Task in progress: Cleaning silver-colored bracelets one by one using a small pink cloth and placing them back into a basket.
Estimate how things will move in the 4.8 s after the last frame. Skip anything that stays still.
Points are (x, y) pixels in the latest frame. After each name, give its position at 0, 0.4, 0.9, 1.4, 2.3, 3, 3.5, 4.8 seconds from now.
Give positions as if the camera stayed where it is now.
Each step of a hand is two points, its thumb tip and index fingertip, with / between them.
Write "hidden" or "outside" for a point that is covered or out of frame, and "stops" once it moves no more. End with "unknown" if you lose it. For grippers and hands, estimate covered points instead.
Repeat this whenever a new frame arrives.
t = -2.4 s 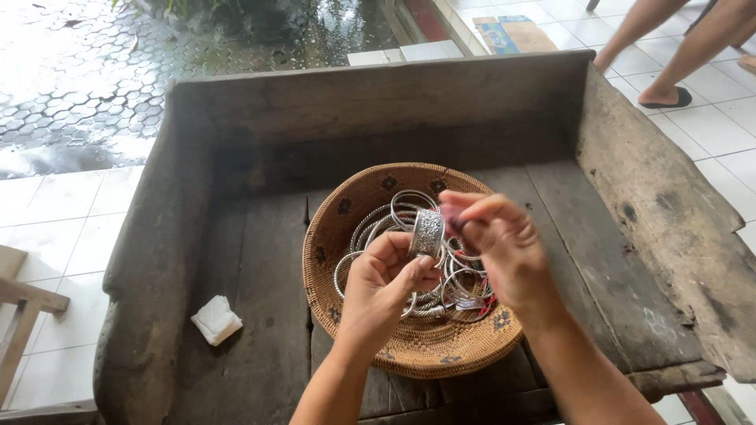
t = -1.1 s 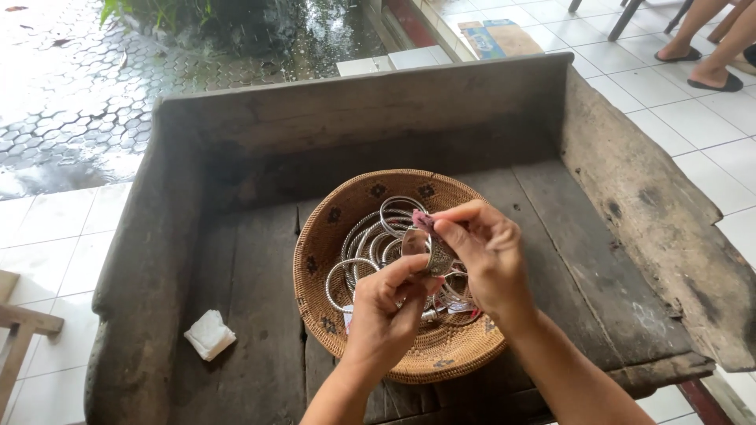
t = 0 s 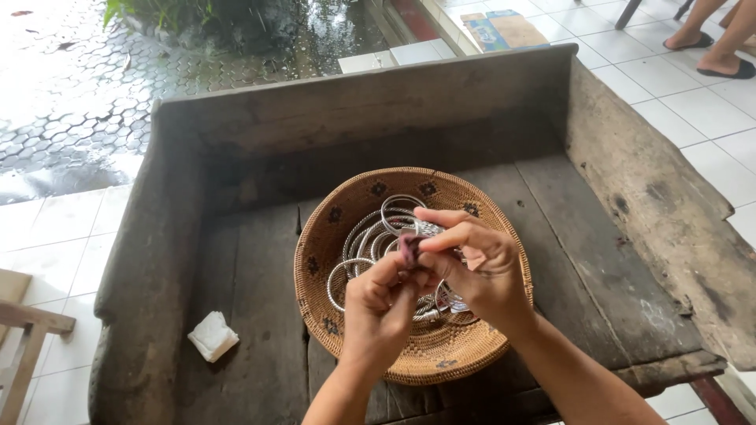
wide engraved silver cuff bracelet: (426, 236) (413, 240) (413, 245) (422, 246) (410, 264) (399, 252) (424, 263) (433, 282)
small pink cloth: (410, 248) (422, 236) (423, 242) (459, 223) (425, 260) (444, 227) (409, 263) (416, 294)
left hand: (423, 279)/(436, 267) (431, 283)/(433, 264) (436, 281)/(442, 267) (428, 276)/(438, 278) (444, 295)/(413, 223) (404, 289)/(386, 209) (430, 296)/(421, 241) (440, 314)/(427, 268)
right hand: (427, 259)/(425, 251) (439, 251)/(440, 248) (437, 252)/(440, 247) (479, 225)/(474, 227) (436, 266)/(430, 258) (457, 234)/(458, 219) (411, 266)/(430, 255) (419, 264)/(428, 263)

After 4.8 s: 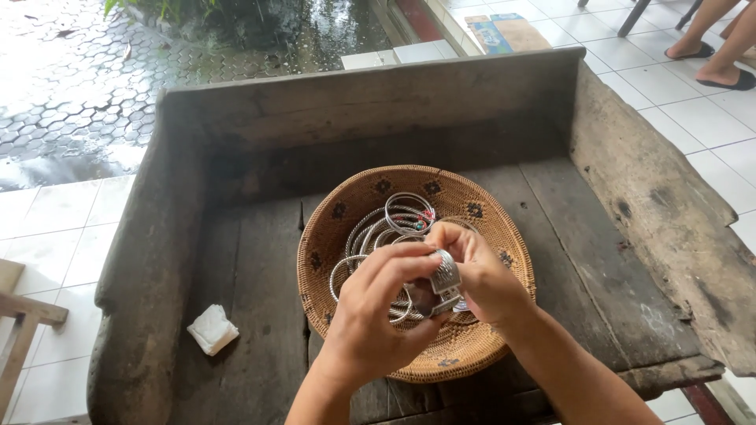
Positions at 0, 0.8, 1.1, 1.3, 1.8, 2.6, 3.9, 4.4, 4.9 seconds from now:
wide engraved silver cuff bracelet: (441, 279) (438, 273) (447, 273) (436, 276) (431, 303) (433, 270) (421, 258) (422, 257) (405, 247)
small pink cloth: (422, 290) (467, 257) hidden hidden hidden hidden (427, 244) (424, 233) (453, 220)
left hand: (447, 311)/(436, 264) (460, 309)/(446, 254) (462, 302)/(458, 272) (461, 307)/(434, 253) (428, 269)/(429, 286) (445, 292)/(428, 246) (426, 267)/(417, 220) (441, 275)/(418, 217) (433, 275)/(399, 213)
right hand: (427, 261)/(435, 260) (437, 256)/(458, 252) (434, 256)/(446, 256) (430, 257)/(447, 256) (427, 289)/(450, 285) (427, 257)/(429, 258) (437, 247)/(446, 239) (435, 237)/(444, 234) (464, 225)/(469, 223)

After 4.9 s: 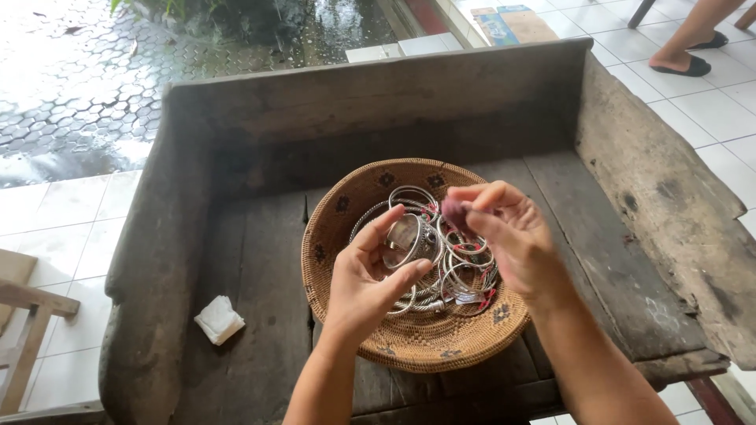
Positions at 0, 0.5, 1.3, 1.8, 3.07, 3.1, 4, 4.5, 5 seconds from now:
wide engraved silver cuff bracelet: (408, 241) (391, 246) (405, 223) (422, 224) (399, 221) (399, 219) (411, 232) (393, 225) (390, 228)
small pink cloth: (456, 214) (419, 276) (409, 243) (422, 238) (400, 235) (400, 232) (406, 244) (394, 238) (390, 246)
left hand: (436, 269)/(401, 207) (362, 231)/(390, 214) (377, 208)/(415, 194) (395, 204)/(422, 204) (380, 201)/(412, 198) (380, 199)/(414, 195) (391, 209)/(419, 218) (370, 199)/(394, 218) (377, 208)/(394, 220)
right hand: (467, 219)/(472, 217) (400, 287)/(405, 274) (417, 252)/(420, 253) (429, 236)/(432, 239) (407, 246)/(412, 244) (407, 244)/(411, 239) (414, 245)/(414, 242) (403, 254)/(398, 243) (398, 263)/(397, 254)

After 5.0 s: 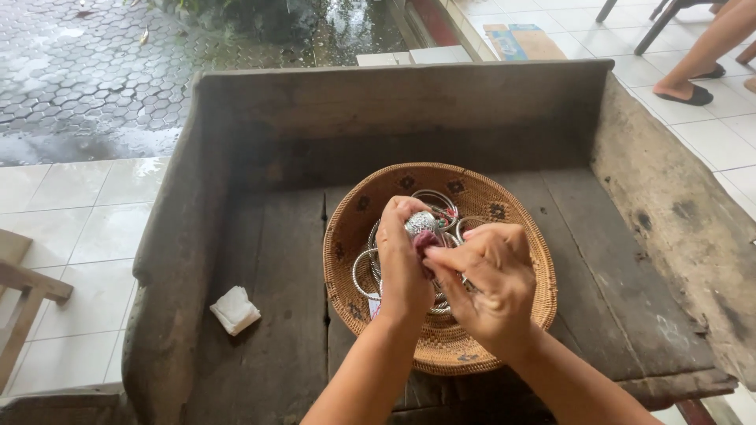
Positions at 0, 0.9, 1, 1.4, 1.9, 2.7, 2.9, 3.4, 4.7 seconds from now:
wide engraved silver cuff bracelet: (421, 228) (421, 233) (432, 231) (449, 232) (441, 231) (428, 230) (423, 232) (418, 230) (424, 234)
small pink cloth: (425, 244) (424, 251) (431, 244) (436, 239) (433, 240) (425, 251) (424, 258) (427, 263) (434, 257)
left hand: (409, 207)/(426, 220) (418, 217)/(426, 223) (434, 220)/(444, 227) (434, 214)/(450, 230) (431, 215)/(451, 230) (410, 195)/(443, 214) (403, 193)/(432, 216) (398, 200)/(425, 221) (401, 203)/(426, 228)
right hand: (433, 262)/(432, 252) (424, 262)/(430, 256) (433, 255)/(438, 245) (436, 248)/(446, 235) (436, 249)/(441, 232) (432, 264)/(434, 251) (428, 271)/(426, 261) (430, 272)/(434, 263) (440, 264)/(446, 257)

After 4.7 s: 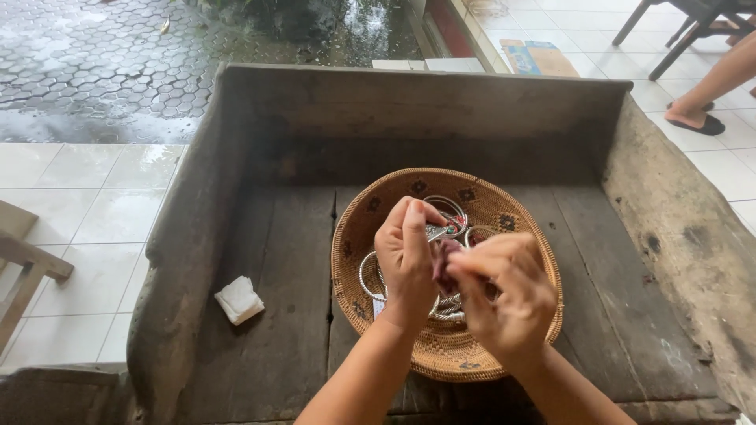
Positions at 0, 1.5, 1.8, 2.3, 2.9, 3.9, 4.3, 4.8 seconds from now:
wide engraved silver cuff bracelet: (436, 237) (451, 219) (442, 222) (439, 223) hidden (417, 223) (419, 228) (414, 225)
small pink cloth: (445, 260) (474, 231) (443, 244) (438, 244) (461, 229) (425, 252) (461, 231) (424, 249)
left hand: (415, 204)/(438, 231) (409, 208)/(458, 195) (433, 205)/(454, 208) (425, 201)/(446, 207) (446, 208)/(462, 230) (394, 192)/(430, 202) (401, 193)/(432, 198) (403, 207)/(414, 209)
right hand: (450, 267)/(457, 261) (474, 237)/(477, 233) (447, 252)/(449, 250) (442, 255)/(439, 254) (470, 233)/(468, 226) (436, 255)/(430, 254) (475, 236)/(471, 221) (432, 264)/(428, 254)

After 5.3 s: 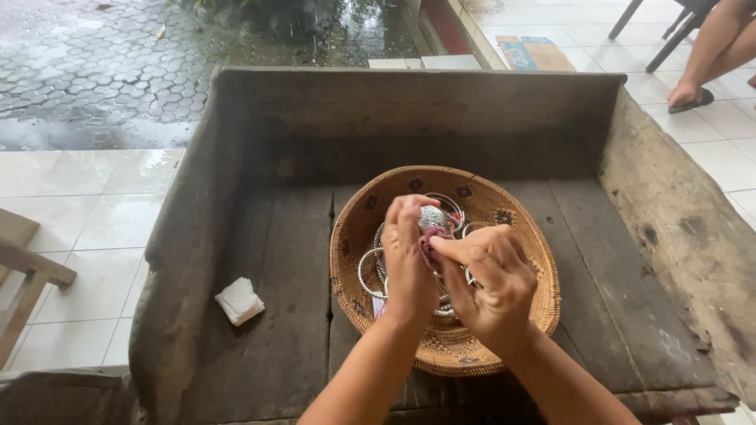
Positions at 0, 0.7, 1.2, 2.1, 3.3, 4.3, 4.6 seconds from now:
wide engraved silver cuff bracelet: (429, 223) (441, 225) (428, 233) (413, 225) (420, 227) (426, 229) (434, 235)
small pink cloth: (433, 242) (443, 241) (443, 229) (420, 241) (453, 233) (429, 255) (444, 243)
left hand: (414, 202)/(434, 211) (427, 205)/(445, 213) (417, 209)/(434, 217) (395, 201)/(417, 206) (399, 187)/(417, 189) (411, 193)/(435, 203) (427, 199)/(446, 215)
right hand: (437, 250)/(436, 242) (448, 240)/(444, 237) (448, 243)/(448, 236) (430, 252)/(432, 248) (471, 230)/(470, 228) (432, 257)/(438, 252) (444, 242)/(450, 231)

